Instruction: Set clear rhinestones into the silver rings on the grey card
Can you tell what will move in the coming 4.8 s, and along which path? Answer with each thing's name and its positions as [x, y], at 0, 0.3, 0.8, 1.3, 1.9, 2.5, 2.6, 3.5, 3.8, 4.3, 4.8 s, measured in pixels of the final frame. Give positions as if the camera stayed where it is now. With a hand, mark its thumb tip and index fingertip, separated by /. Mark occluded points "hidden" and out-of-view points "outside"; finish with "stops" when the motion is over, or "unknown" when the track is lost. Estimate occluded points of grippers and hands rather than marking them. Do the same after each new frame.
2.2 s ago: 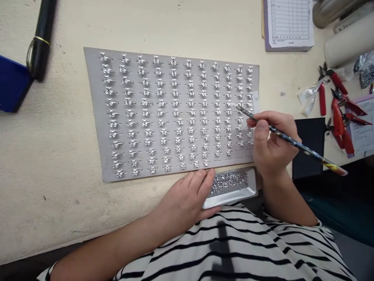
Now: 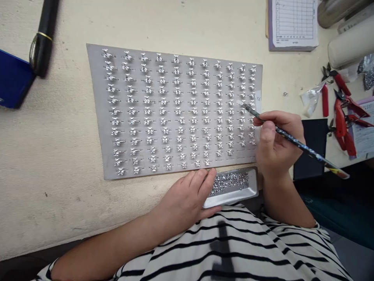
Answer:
patterned rhinestone picker pencil: [293, 140] [289, 138] [279, 122] [277, 123] [255, 122] [259, 123] [259, 123] [264, 130] [268, 133] [270, 138] [258, 139]
right hand: [267, 124]/[261, 115] [269, 127]/[267, 112] [256, 113]/[249, 102] [254, 115]/[248, 101] [238, 123]/[230, 103] [241, 121]/[235, 102] [242, 122]/[234, 104] [243, 126]/[234, 112] [245, 127]/[236, 112] [244, 130]/[232, 119] [235, 136]/[224, 121]

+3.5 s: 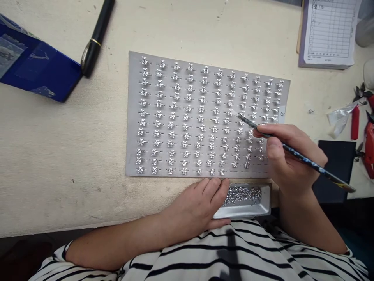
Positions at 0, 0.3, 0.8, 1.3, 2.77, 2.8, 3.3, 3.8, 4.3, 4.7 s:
patterned rhinestone picker pencil: [292, 151] [296, 154] [299, 160] [285, 159] [280, 160] [280, 160] [290, 163] [309, 181] [282, 182] [270, 171]
right hand: [267, 142]/[261, 128] [269, 143]/[263, 128] [267, 146]/[259, 135] [257, 151]/[250, 136] [253, 151]/[246, 137] [252, 151]/[246, 137] [265, 151]/[260, 139] [309, 181]/[302, 167] [252, 168]/[248, 157] [242, 156]/[232, 144]

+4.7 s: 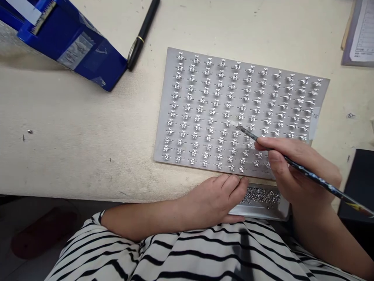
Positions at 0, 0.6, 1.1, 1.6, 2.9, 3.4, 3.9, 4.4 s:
patterned rhinestone picker pencil: [304, 170] [302, 168] [303, 168] [303, 168] hidden [295, 178] [272, 161] [271, 162]

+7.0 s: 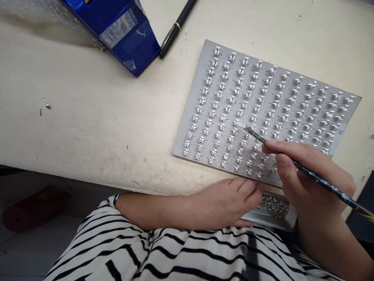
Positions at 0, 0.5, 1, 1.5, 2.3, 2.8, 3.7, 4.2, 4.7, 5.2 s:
patterned rhinestone picker pencil: [309, 173] [307, 174] [309, 174] [303, 164] [312, 169] [310, 167] [305, 168] [344, 173] [367, 223] outside
right hand: [272, 160]/[273, 145] [271, 161]/[272, 144] [272, 160]/[270, 145] [270, 156]/[273, 135] [276, 157]/[278, 138] [278, 158]/[279, 132] [274, 159]/[270, 138] [309, 168]/[320, 147] outside [354, 246]/[342, 239]

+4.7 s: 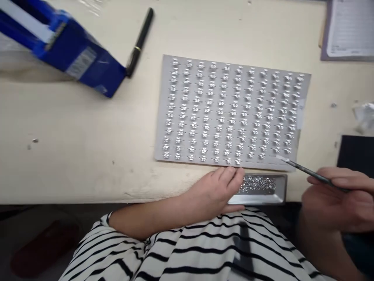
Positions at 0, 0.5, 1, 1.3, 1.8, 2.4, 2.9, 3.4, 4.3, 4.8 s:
patterned rhinestone picker pencil: [333, 183] [361, 226] [353, 235] [352, 234] [350, 232] outside outside outside outside [358, 219]
right hand: [368, 202]/[346, 186] [335, 209]/[324, 205] [330, 216]/[312, 213] [325, 215]/[310, 211] [317, 210]/[306, 208] outside [361, 128]/[347, 126] [363, 127]/[347, 125] [364, 128]/[348, 126] [337, 207]/[319, 205]

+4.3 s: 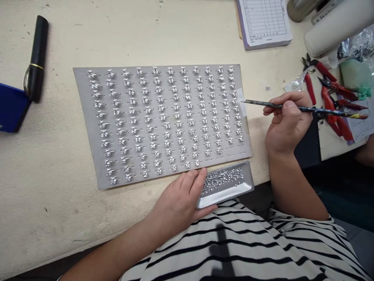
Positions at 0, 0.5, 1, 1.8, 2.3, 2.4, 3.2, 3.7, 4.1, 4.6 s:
patterned rhinestone picker pencil: [302, 108] [297, 187] [295, 191] [294, 190] [294, 194] [295, 194] [302, 190] [321, 84] [302, 88] [296, 88]
right hand: [286, 104]/[275, 105] [282, 180]/[270, 183] [280, 184]/[270, 188] [280, 183]/[269, 187] [273, 186]/[265, 188] [277, 186]/[268, 189] [300, 187]/[279, 186] [295, 80]/[276, 85] [270, 87]/[261, 87] [266, 86]/[256, 88]

